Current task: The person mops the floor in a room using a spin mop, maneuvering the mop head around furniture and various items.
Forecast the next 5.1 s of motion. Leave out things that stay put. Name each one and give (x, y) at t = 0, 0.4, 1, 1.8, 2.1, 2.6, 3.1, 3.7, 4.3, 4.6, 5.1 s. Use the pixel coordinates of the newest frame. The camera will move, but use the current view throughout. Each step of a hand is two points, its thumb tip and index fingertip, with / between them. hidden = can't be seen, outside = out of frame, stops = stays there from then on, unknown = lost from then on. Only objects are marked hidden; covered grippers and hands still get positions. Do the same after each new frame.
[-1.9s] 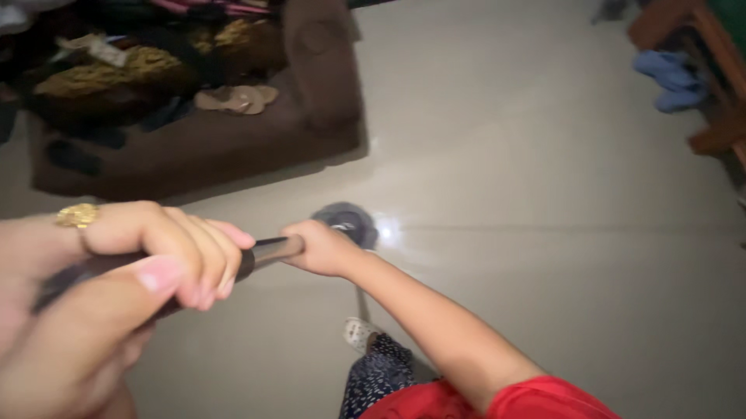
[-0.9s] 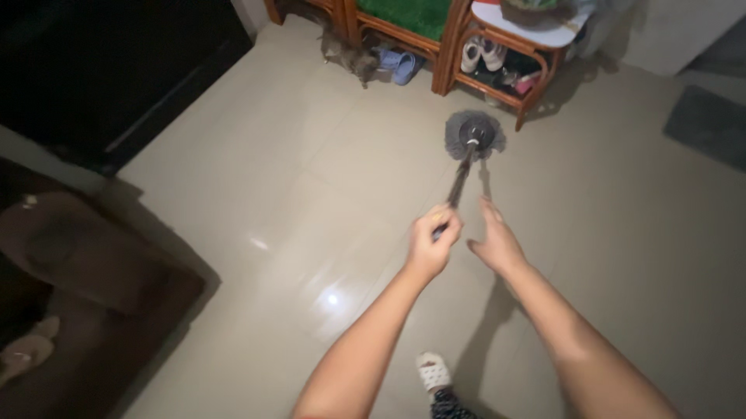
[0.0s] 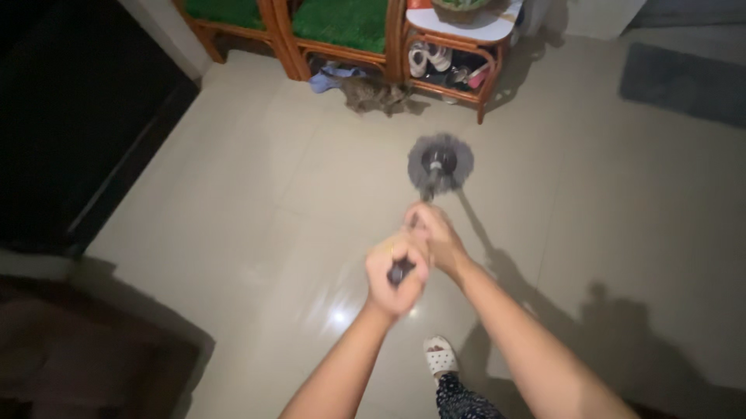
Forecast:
spin mop with round grey head: (430, 192) (416, 210) outside (447, 177) (407, 226) outside (354, 177) (338, 179) outside outside outside
left hand: (420, 266)/(418, 272) (393, 282)/(394, 286) outside (432, 244)/(431, 252) (357, 285)/(369, 296) outside (358, 225)/(358, 235) (304, 218)/(319, 226) outside outside outside
right hand: (408, 238)/(410, 236) (426, 259)/(429, 210) (258, 399)/(284, 404) (443, 239)/(434, 198) (395, 238)/(393, 227) (270, 386)/(256, 309) (386, 209)/(374, 178) (371, 226)/(361, 181) outside outside outside/(346, 410)

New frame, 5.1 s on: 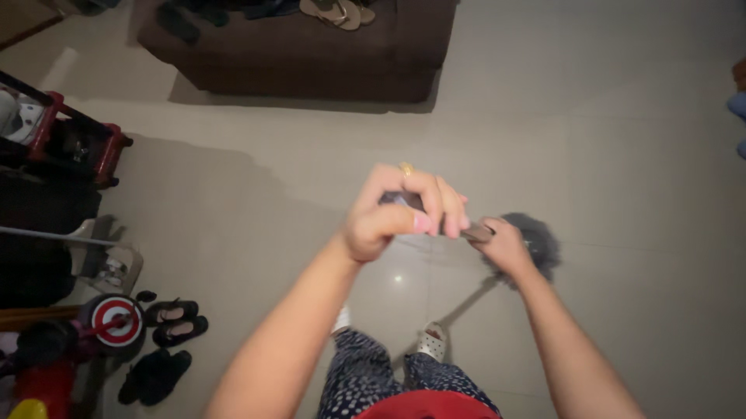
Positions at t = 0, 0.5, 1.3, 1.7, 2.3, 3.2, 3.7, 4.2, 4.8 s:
spin mop with round grey head: (478, 234) (273, 218) (36, 191) (174, 82) (345, 110) outside (204, 169) (284, 199) outside
left hand: (422, 222)/(429, 227) (44, 152)/(88, 186) outside outside (228, 75)/(233, 81) outside outside/(18, 161) (138, 223)/(151, 223) outside
right hand: (470, 240)/(478, 230) (310, 222)/(321, 224) (108, 210)/(107, 203) (236, 144)/(245, 142) (377, 135)/(383, 138) (77, 150)/(78, 151) (275, 187)/(281, 181) (329, 210)/(328, 194) (72, 272)/(73, 264)

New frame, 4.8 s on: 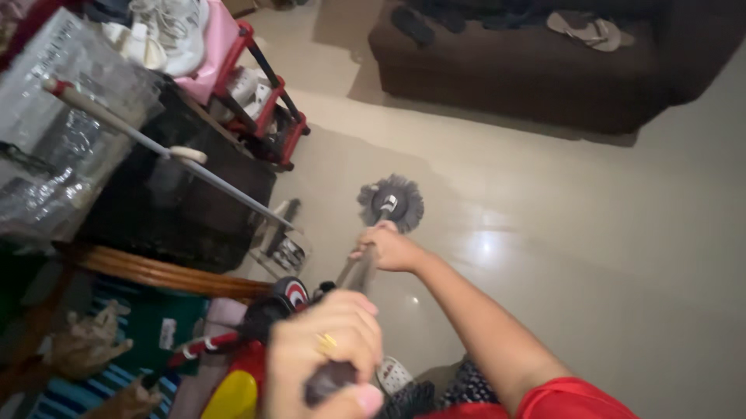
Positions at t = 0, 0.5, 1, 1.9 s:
spin mop with round grey head: (365, 262) (383, 130) (311, 233) (493, 133)
left hand: (368, 397)/(352, 380) (388, 182)/(385, 186) (175, 192)/(215, 228) (528, 179)/(517, 169)
right hand: (364, 261)/(362, 253) (404, 187)/(388, 152) (309, 247)/(327, 235) (469, 166)/(472, 157)

